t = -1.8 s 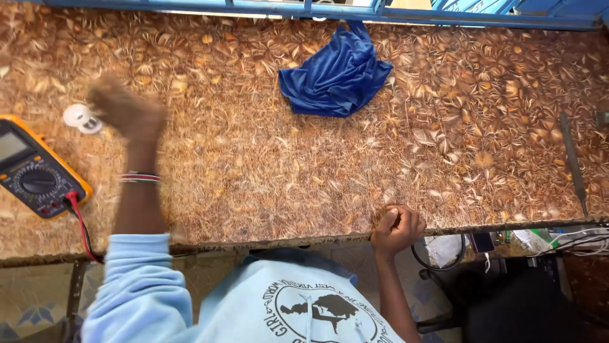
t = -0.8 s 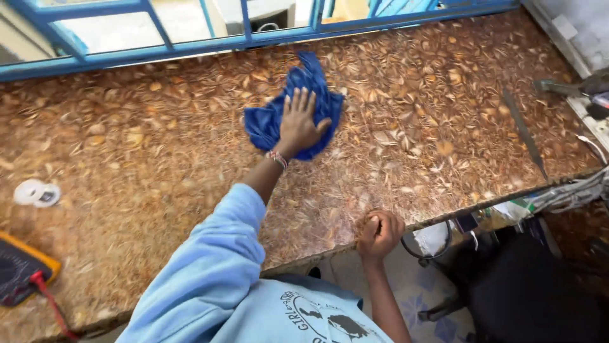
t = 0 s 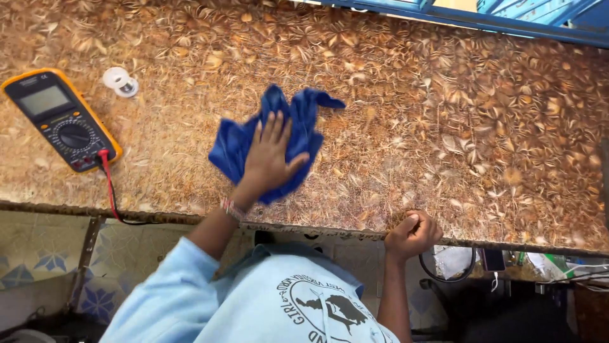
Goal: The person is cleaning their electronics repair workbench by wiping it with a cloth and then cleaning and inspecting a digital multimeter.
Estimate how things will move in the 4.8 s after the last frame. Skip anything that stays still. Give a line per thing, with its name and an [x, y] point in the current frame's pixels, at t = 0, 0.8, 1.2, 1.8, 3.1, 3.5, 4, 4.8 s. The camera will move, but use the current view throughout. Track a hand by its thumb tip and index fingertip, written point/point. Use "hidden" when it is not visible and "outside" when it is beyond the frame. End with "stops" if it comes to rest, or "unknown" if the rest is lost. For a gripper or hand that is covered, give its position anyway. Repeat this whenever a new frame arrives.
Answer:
blue cloth: [271, 143] [168, 143] [202, 179] [305, 124] [364, 50] [427, 106] [368, 196] [450, 167]
left hand: [310, 158]/[291, 120] [176, 105]/[145, 89] [227, 178]/[213, 144] [360, 121]/[344, 82] [413, 26]/[382, 9] [468, 126]/[453, 93] [383, 232]/[384, 186] [506, 190]/[497, 153]
right hand: [417, 218]/[408, 217] [440, 210]/[437, 209] [497, 217]/[477, 219] [487, 210]/[477, 212] [497, 206]/[483, 219] [496, 208]/[485, 220] [492, 211]/[482, 218] [521, 220]/[511, 236]

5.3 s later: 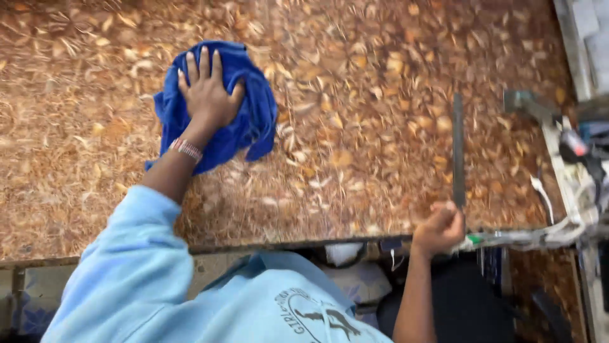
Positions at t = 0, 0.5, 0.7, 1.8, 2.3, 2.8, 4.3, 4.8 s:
blue cloth: [217, 103] [282, 31] [337, 64] [336, 35] [351, 64] [368, 97] [360, 196] [388, 202]
long flat metal file: [459, 154] [459, 154] [459, 154] [459, 154] [459, 154] [459, 154] [498, 157] [513, 167]
left hand: [243, 82]/[215, 51] [336, 2]/outside [385, 72]/[371, 34] [381, 15]/outside unknown
right hand: [455, 207]/[435, 208] [453, 201]/[436, 203] [452, 205]/[436, 205] [452, 197]/[435, 203] [473, 188]/[456, 204] [456, 209]/[444, 221] [520, 204]/[501, 194] [504, 209]/[505, 204]

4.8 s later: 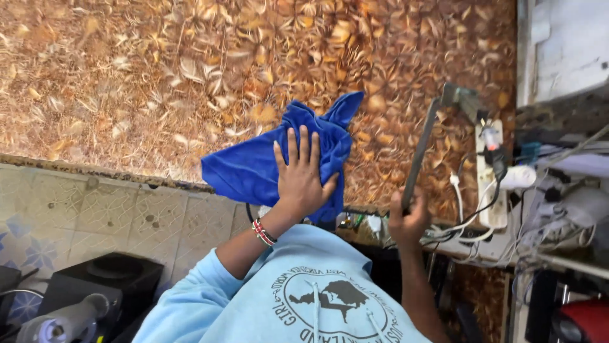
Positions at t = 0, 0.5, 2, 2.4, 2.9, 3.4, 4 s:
blue cloth: [285, 162] [323, 96] outside [443, 12] [462, 18] [465, 23] [467, 58]
long flat metal file: [421, 154] [450, 166] [433, 177] [437, 173] [442, 165] [450, 160] [455, 157]
left hand: [336, 177]/[314, 134] [380, 82]/[361, 42] outside [512, 19]/outside [509, 44]/[516, 28] [524, 47]/[531, 7] [512, 94]/[514, 78]
right hand: [399, 192]/[403, 188] [413, 199]/[412, 196] [412, 198]/[428, 197] [421, 192]/[427, 195] [425, 188]/[427, 191] [437, 184]/[441, 184] [434, 189]/[438, 187]

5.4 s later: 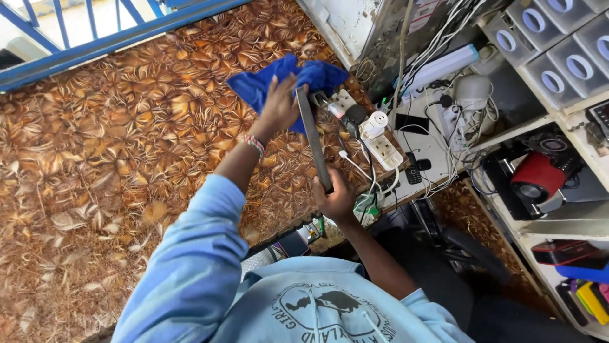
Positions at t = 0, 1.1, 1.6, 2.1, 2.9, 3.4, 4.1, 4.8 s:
blue cloth: [284, 88] [241, 145] [269, 159] [269, 170] [260, 169] [234, 205] [206, 237] [242, 160]
long flat metal file: [314, 141] [314, 146] [151, 230] [87, 258] [92, 269] [75, 279] [67, 283] [82, 263]
left hand: [304, 88]/[305, 80] [282, 160]/[253, 134] [308, 188]/[279, 159] [308, 194]/[278, 164] [189, 269]/[166, 251] [150, 278]/[137, 264] [144, 279]/[137, 267] [142, 277]/[141, 263]
right hand: [315, 179]/[319, 172] [315, 184]/[319, 178] [190, 234]/[191, 216] [131, 270]/[133, 240] [229, 213]/[222, 173] [210, 273]/[195, 223] [208, 283]/[183, 252] [229, 178]/[232, 146]

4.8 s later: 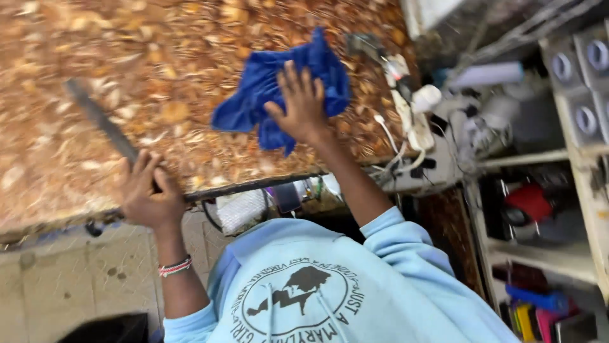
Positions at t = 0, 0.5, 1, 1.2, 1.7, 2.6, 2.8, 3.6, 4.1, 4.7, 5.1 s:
blue cloth: [284, 91] [312, 96] [324, 98] stops
long flat metal file: [109, 129] [106, 132] [119, 147] [125, 148] stops
white charging cable: [394, 146] [394, 146] [398, 155] [398, 164] [397, 163] [468, 295] outside [431, 267] [432, 271] [436, 231] [513, 157]
left hand: [156, 171]/[159, 156] [158, 172]/[162, 157] [149, 176]/[156, 162] [150, 170]/[160, 159] [235, 166]/[244, 164] [399, 240]/[412, 208] [402, 268]/[416, 258] [371, 280]/[364, 278] [404, 298]/[405, 283] [269, 165]/[265, 148] [248, 161]/[251, 157]
right hand: [266, 104]/[279, 72] [298, 99]/[311, 73] [411, 167]/[404, 168] [405, 177]/[400, 177] [402, 176]/[401, 174] [525, 315]/[496, 313] outside [555, 259]/[506, 251] [522, 282]/[472, 225] [477, 210]/[472, 211] [603, 115]/[571, 115]

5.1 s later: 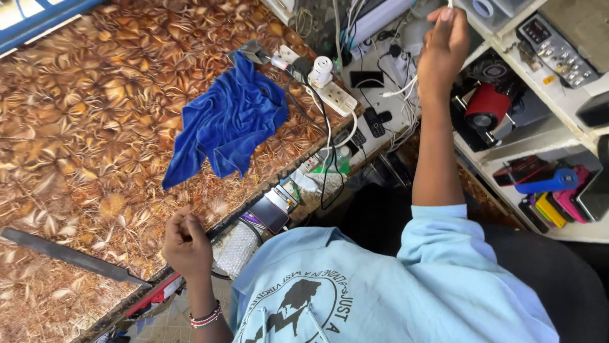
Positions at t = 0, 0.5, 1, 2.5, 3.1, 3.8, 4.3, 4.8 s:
blue cloth: [228, 119] [228, 119] [228, 119] [221, 95] [227, 105] [233, 104] [230, 106] [227, 111]
white charging cable: [414, 84] [400, 47] [391, 24] hidden hidden hidden hidden hidden
white power strip with adapter: [321, 84] [321, 84] [321, 84] [314, 73] [312, 86] stops
left hand: [186, 214]/[189, 209] [187, 217]/[190, 212] [189, 217]/[192, 211] [262, 92]/[248, 52] [287, 105]/[278, 88] [297, 104]/[298, 83] [301, 100]/[295, 78] [290, 115]/[281, 95]
right hand: [450, 11]/[430, 24] outside [382, 35]/[380, 29] [322, 98]/[332, 76] [319, 103]/[325, 83] [318, 106]/[323, 83] [318, 107]/[323, 84] [319, 105]/[329, 85]

